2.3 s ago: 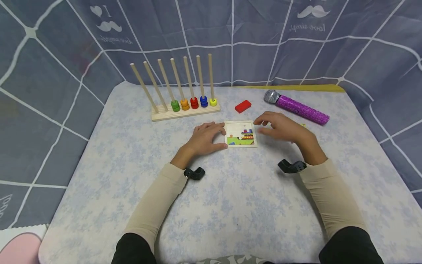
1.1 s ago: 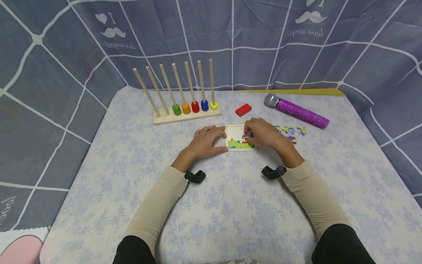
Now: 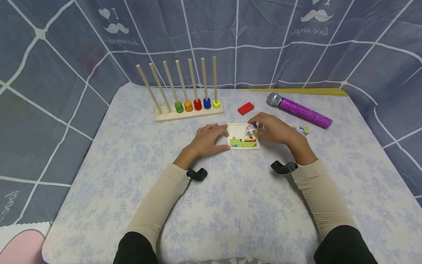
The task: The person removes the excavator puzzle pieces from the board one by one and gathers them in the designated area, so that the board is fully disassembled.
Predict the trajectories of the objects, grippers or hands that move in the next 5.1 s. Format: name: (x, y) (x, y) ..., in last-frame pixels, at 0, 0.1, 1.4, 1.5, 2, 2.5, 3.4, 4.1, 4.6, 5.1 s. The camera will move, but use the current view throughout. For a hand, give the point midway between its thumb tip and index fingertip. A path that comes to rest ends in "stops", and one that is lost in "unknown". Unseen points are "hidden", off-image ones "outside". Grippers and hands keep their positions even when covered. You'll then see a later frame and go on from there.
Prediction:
purple and red puzzle piece: (251, 130) (257, 127) (306, 139) stops
right hand: (251, 129) (257, 127) (308, 143) (308, 144) (309, 143) (297, 135) (233, 142) (236, 140) (235, 139) (239, 133)

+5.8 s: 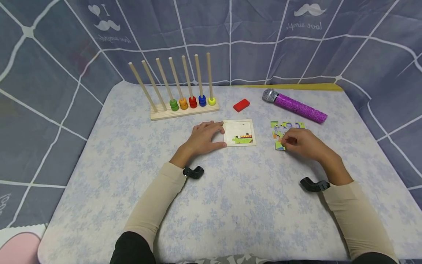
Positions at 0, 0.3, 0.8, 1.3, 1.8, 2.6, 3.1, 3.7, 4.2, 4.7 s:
right hand: (282, 146) (280, 147) (279, 147) (281, 146) (265, 139) (233, 141) (233, 141) (235, 140) (236, 139) (240, 134)

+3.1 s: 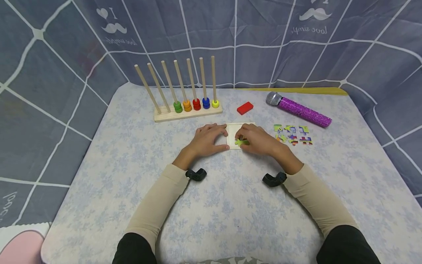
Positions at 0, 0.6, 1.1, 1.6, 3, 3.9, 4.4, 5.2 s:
green edge puzzle piece: (241, 142) (240, 142) (241, 142) (242, 139) (295, 150) stops
right hand: (236, 144) (238, 143) (239, 142) (243, 137) (298, 153) (299, 149) (267, 145) (245, 145)

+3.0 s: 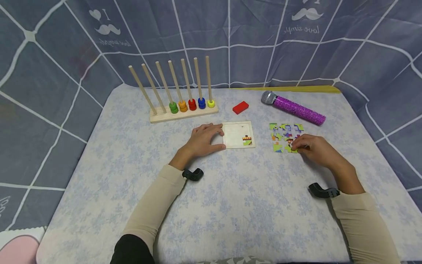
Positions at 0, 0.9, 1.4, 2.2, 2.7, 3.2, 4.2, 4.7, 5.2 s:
green and orange corner puzzle piece: (247, 141) (247, 141) (247, 141) (246, 139) (246, 139) (247, 140) (246, 140) (257, 136) (303, 147)
right hand: (294, 151) (294, 147) (263, 143) (241, 144) (241, 144) (244, 142) (243, 142) (257, 139) (301, 149)

